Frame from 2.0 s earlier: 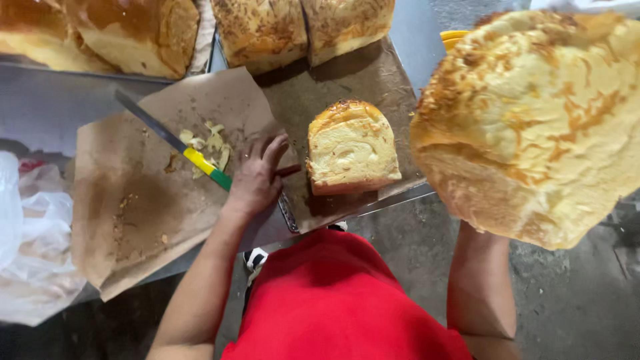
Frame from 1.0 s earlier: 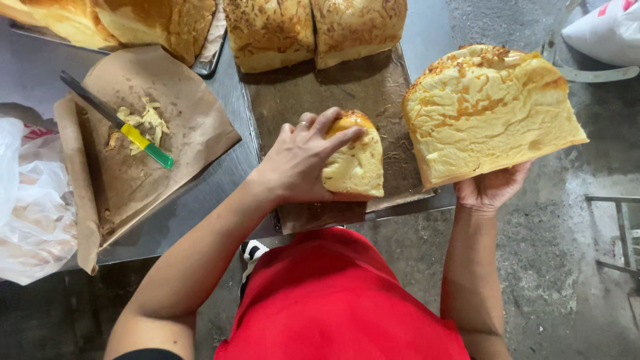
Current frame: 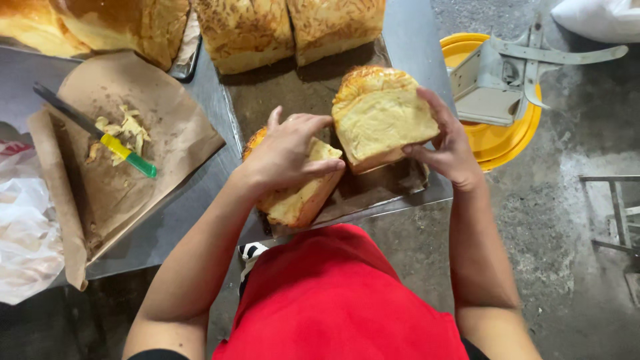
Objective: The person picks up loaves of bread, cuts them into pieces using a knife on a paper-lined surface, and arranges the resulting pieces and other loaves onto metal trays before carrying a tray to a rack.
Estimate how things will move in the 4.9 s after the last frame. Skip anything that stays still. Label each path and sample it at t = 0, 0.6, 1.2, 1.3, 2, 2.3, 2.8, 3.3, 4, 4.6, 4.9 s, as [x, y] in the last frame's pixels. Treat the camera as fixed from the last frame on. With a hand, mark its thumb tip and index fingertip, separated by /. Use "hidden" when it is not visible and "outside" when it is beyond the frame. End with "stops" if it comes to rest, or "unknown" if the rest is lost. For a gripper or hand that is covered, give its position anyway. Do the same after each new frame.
cheese-topped bread loaf: [383, 117] [379, 106] [379, 106] [379, 106] [399, 111] [386, 137] [391, 139] [377, 132] stops
cheese-topped bread loaf: [295, 180] [297, 169] [301, 162] [298, 164] [283, 173] stops
cheese-topped bread loaf: [337, 26] [337, 26] [337, 26] [337, 26] [337, 26] [337, 26] [337, 26] [337, 26] outside [35, 146] [39, 194]
left hand: [343, 169]/[332, 117] [234, 159]/[258, 143] [246, 163]/[258, 140] [245, 164]/[254, 138] [372, 143]/[347, 111] [354, 167]/[329, 137] [350, 156]/[344, 112] [337, 73]/[303, 34] [347, 6]/outside [63, 192]/[69, 168] [49, 244]/[34, 232]
right hand: [407, 156]/[423, 92] [332, 206]/[340, 166] [321, 200]/[334, 160] [340, 197]/[346, 170] [424, 133]/[422, 116] [424, 148]/[415, 123] [432, 153]/[423, 139] [413, 42]/[422, 8] outside [50, 156]/[5, 120] [90, 210]/[59, 190]

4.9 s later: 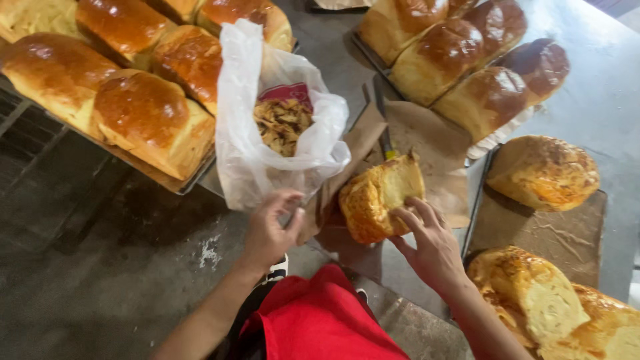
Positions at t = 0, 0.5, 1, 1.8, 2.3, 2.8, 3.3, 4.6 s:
cheese-topped bread loaf: [382, 198] [399, 201] [405, 205] [340, 198] stops
white plastic bag of bread scraps: [278, 125] [278, 125] [278, 125] [278, 125] [278, 125] [278, 125] [278, 125] [294, 154]
metal tray of glazed loaves: [135, 80] [149, 97] [139, 103] [144, 104] [126, 68] [155, 68] [153, 68] [220, 164]
metal tray of glazed loaves: [35, 15] [35, 15] [35, 15] [35, 15] outside outside outside hidden
left hand: [301, 211]/[297, 191] [236, 176]/[234, 148] [235, 175]/[233, 149] [48, 225]/[43, 212] outside [37, 59]/[38, 53] [18, 52]/[27, 55] [263, 132]/[286, 120]
right hand: [395, 236]/[398, 208] [417, 237]/[423, 210] [432, 240]/[429, 214] [272, 247]/[269, 234] [212, 206]/[230, 181] [204, 193]/[210, 191] [195, 181]/[218, 165] [348, 231]/[367, 203]

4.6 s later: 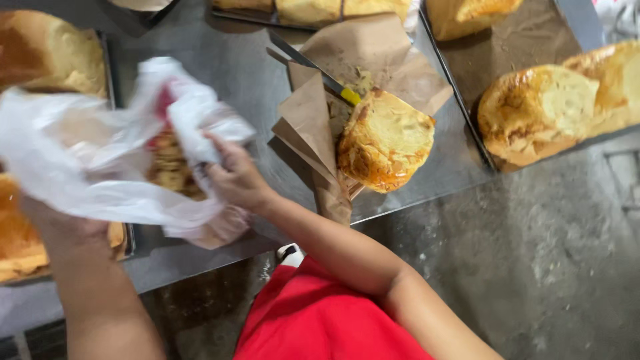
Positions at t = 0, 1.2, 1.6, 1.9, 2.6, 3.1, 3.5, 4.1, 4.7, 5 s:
cheese-topped bread loaf: [386, 140] [386, 140] [386, 140] [386, 140] [337, 107] [306, 125] [298, 121] [274, 113] [321, 127] [326, 139]
knife with yellow-green handle: [325, 78] [325, 78] [325, 78] [325, 78] [325, 78] [365, 94] [421, 130] [421, 143] [398, 112] [407, 107]
brown paper sheet: [350, 105] [310, 120] [332, 113] [342, 119] [362, 131] stops
white plastic bag of bread scraps: [135, 155] [130, 174] stops
left hand: [31, 160]/[52, 134] [262, 158]/[222, 149] [248, 143]/[220, 118] [265, 138]/[250, 114] [343, 171]/[292, 101] [319, 183]/[259, 142] [319, 146]/[275, 76] [264, 128]/[227, 78] [330, 173]/[303, 95] [329, 140]/[292, 107]
right hand: [204, 166]/[195, 132] [401, 87]/[405, 93] [450, 126]/[453, 138] [455, 130]/[465, 118] [397, 97]/[369, 92] [385, 125]/[386, 105] [429, 142]/[425, 128] [436, 167]/[435, 154] [408, 147]/[412, 138] [424, 137]/[424, 119]

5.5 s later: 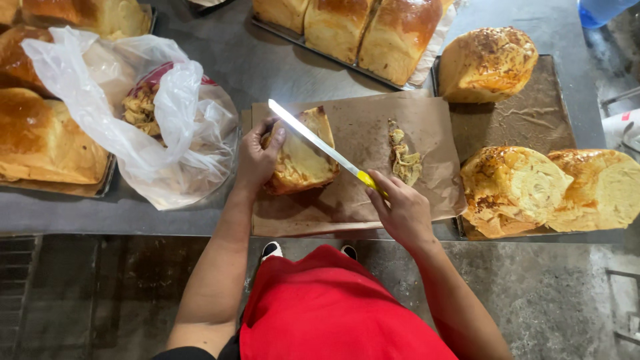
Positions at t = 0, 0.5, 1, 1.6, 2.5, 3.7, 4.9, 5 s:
knife with yellow-green handle: [340, 160] [345, 164] [334, 151] [325, 152] [332, 145] [358, 148] [397, 133] [383, 125]
left hand: [282, 130]/[281, 120] [283, 133]/[282, 127] [283, 138]/[283, 129] [279, 136]/[281, 128] [279, 139]/[281, 133] [287, 143]/[288, 132] [299, 197]/[271, 143] [300, 183]/[270, 133]
right hand: [368, 190]/[370, 170] [370, 188]/[372, 168] [361, 178]/[363, 158] [360, 184]/[362, 164] [371, 174]/[374, 153] [385, 182]/[390, 163] [385, 145]/[397, 135] [388, 155]/[398, 146]

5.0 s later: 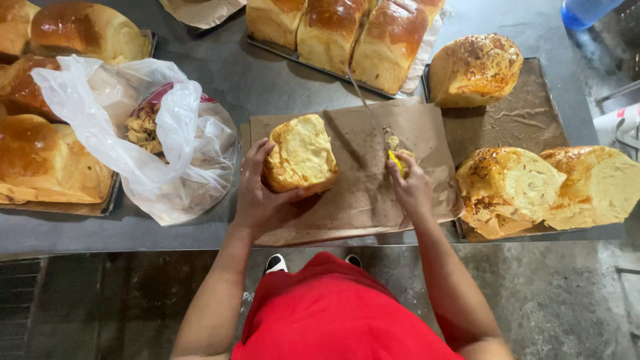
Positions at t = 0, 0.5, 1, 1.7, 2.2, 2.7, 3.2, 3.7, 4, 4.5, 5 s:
cheese-topped bread loaf: [300, 154] [302, 148] [304, 145] [303, 148] [298, 146] [297, 174] [309, 179] [312, 179] [311, 181] [314, 183] [314, 185]
knife with yellow-green handle: [380, 132] [367, 184] [373, 171] [456, 115] [328, 127] [333, 97] [331, 166] [347, 174] [371, 184] [367, 176] [376, 180]
left hand: [302, 191]/[271, 143] [302, 173]/[271, 129] [302, 174]/[273, 132] [305, 185]/[272, 135] [289, 186]/[262, 125] [269, 183]/[268, 190] [293, 169]/[283, 143] [293, 170]/[290, 147] [294, 172]/[291, 149] [297, 175]/[295, 152] [296, 178]/[294, 155]
right hand: [386, 161]/[396, 151] [385, 208]/[390, 192] [381, 195]/[385, 183] [391, 151]/[392, 148] [333, 169]/[333, 153] [337, 138]/[333, 147] [367, 193]/[373, 178] [384, 205]/[391, 189] [398, 210]/[406, 193] [394, 206]/[399, 191] [368, 192]/[371, 176]

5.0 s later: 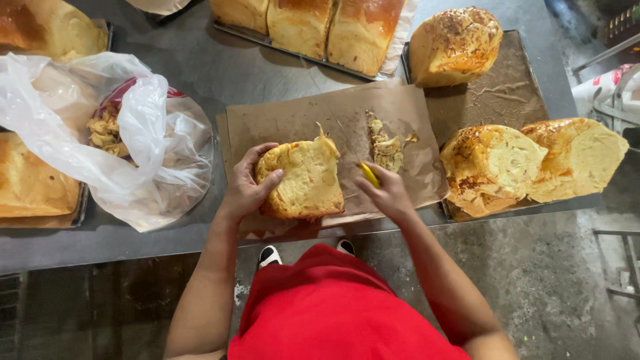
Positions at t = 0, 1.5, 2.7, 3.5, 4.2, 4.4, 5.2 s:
cheese-topped bread loaf: [300, 179] [286, 161] [294, 161] [275, 185] [229, 225] [228, 227] [265, 215]
knife with yellow-green handle: [364, 168] [367, 182] [367, 172] [341, 144] [350, 174] stops
left hand: [281, 173]/[277, 148] [289, 191]/[254, 149] [292, 199]/[259, 149] [275, 235]/[229, 168] [248, 270]/[174, 220] [242, 276]/[166, 225] [194, 254]/[212, 206]
right hand: [357, 181]/[359, 163] [396, 205]/[402, 193] [389, 199]/[393, 194] [342, 169]/[339, 164] [307, 212]/[304, 203] [292, 221]/[284, 218] [329, 201]/[295, 210]

